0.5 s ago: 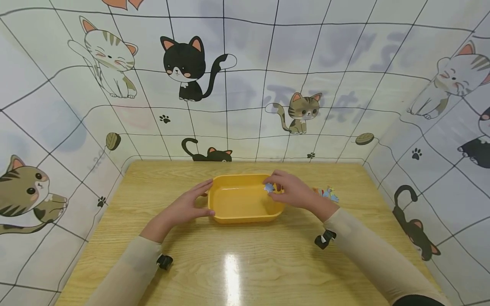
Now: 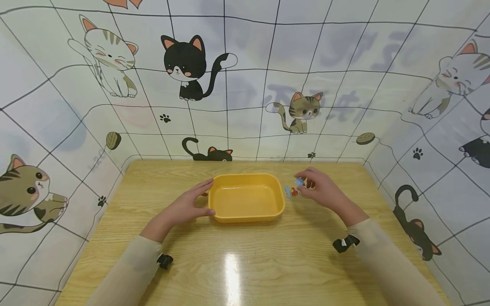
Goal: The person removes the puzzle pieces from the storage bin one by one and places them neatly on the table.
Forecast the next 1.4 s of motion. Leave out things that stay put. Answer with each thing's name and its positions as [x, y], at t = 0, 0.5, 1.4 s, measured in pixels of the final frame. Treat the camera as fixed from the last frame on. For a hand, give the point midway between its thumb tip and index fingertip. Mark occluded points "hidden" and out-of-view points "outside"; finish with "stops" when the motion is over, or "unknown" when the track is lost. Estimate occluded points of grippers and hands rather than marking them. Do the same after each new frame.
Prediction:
light blue puzzle piece: [299, 182] [325, 183] [343, 191]
right hand: [299, 184] [324, 183] [343, 191]

